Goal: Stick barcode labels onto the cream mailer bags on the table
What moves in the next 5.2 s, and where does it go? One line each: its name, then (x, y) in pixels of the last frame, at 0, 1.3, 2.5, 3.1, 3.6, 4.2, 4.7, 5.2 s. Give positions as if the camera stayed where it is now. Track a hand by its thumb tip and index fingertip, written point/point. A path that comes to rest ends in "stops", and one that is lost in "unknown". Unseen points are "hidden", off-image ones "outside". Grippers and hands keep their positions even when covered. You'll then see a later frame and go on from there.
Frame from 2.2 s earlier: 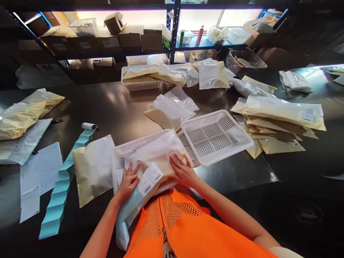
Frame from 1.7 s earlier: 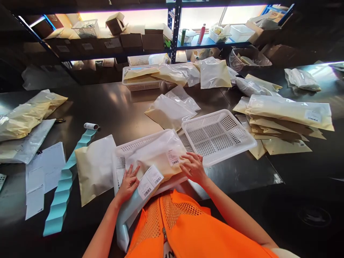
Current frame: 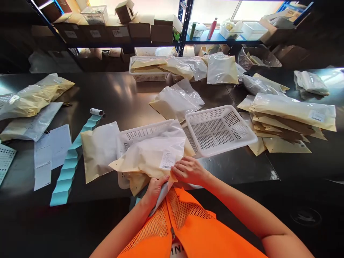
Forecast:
barcode label strip with blue backing: (159, 198) (162, 197) (162, 198) (162, 197) (160, 196) (165, 189) (159, 172) (162, 175)
cream mailer bag: (153, 154) (154, 155) (155, 157) (155, 158) (155, 155) (192, 148) (222, 136) (222, 136)
white barcode label: (167, 161) (171, 160) (171, 158) (171, 163) (171, 162) (207, 145) (235, 134) (235, 134)
left hand: (170, 174)/(171, 174) (170, 175)/(171, 169) (169, 177)/(170, 170) (160, 168)/(171, 168) (160, 167)/(171, 167) (163, 196)/(163, 195) (156, 166)/(158, 168) (167, 165)/(157, 169)
right hand: (173, 168)/(174, 171) (169, 163)/(170, 167) (165, 164)/(168, 165) (171, 202)/(160, 177) (172, 184)/(168, 173) (218, 131)/(210, 132) (208, 139)/(205, 132) (167, 168)/(173, 166)

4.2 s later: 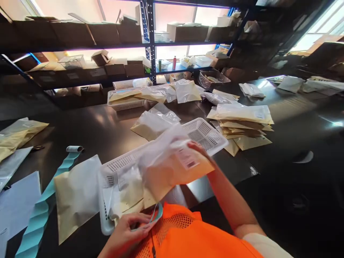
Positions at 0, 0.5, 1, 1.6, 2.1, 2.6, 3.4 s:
barcode label strip with blue backing: (152, 216) (142, 198) (147, 201) (128, 213) (131, 209) (130, 210) (138, 202)
cream mailer bag: (175, 163) (199, 145) (199, 145) (199, 145) (199, 145) hidden hidden
cream mailer bag: (132, 192) (132, 192) (132, 192) (132, 192) (146, 169) (180, 146) (186, 155)
white barcode label: (187, 158) (208, 141) (208, 141) (208, 141) (208, 141) hidden hidden
white barcode label: hidden hidden (155, 194) (164, 164) (164, 165) (198, 143) hidden
left hand: (149, 225)/(150, 224) (137, 192)/(141, 194) (151, 188)/(141, 196) (131, 191)/(123, 204) (133, 192)/(127, 203) (131, 195)/(130, 203) (142, 190)/(138, 187)
right hand: (186, 144)/(182, 146) (182, 153)/(179, 146) (150, 191)/(157, 187) (161, 163)/(164, 161) (165, 159)/(173, 153) (197, 134)/(199, 136) (142, 196)/(147, 188)

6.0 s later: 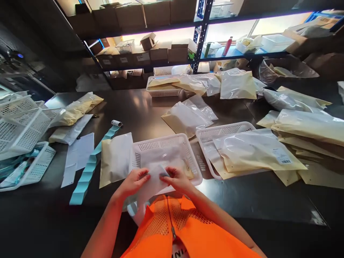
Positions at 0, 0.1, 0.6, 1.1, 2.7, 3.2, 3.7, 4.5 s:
barcode label strip with blue backing: (152, 182) (149, 180) (158, 217) (152, 206) (160, 186) (133, 207) (134, 204) (136, 201)
cream mailer bag: (171, 159) (171, 159) (171, 159) (171, 159) (179, 127) (171, 173) (166, 179) (167, 179)
white barcode label: hidden hidden hidden hidden (294, 47) (214, 179) (198, 182) (184, 191)
left hand: (151, 174)/(152, 177) (143, 173)/(149, 175) (147, 181)/(150, 179) (148, 178)/(150, 177) (160, 178)/(162, 177) (132, 203)/(140, 200) unknown
right hand: (160, 175)/(161, 174) (162, 165)/(163, 167) (160, 170)/(155, 167) (150, 183)/(151, 178) (206, 121)/(252, 81) (197, 198)/(209, 185) (191, 190)/(198, 181) (182, 190)/(187, 192)

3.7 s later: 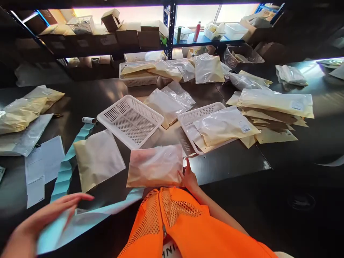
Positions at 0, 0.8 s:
white barcode label: (185, 162) (175, 173)
right hand: (181, 170)/(185, 160) (172, 172)/(177, 173)

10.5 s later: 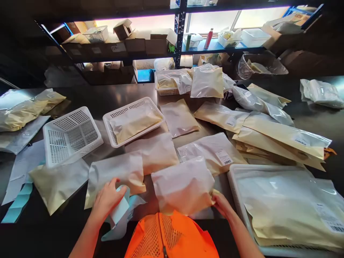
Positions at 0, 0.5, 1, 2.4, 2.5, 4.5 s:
barcode label strip with blue backing: (121, 212) (160, 210) (136, 224) (107, 254) (110, 249) hidden
white barcode label: hidden hidden hidden (116, 237) (120, 227) (127, 183)
left hand: (122, 185)/(119, 181) (155, 202)/(157, 183) (120, 234)/(128, 200) (109, 231)/(100, 246) (107, 232)/(94, 250) unknown
right hand: (212, 197)/(211, 194) (172, 211)/(169, 189) (155, 193)/(157, 196) (114, 233)/(124, 226) (121, 218)/(130, 214) (130, 185)/(132, 187)

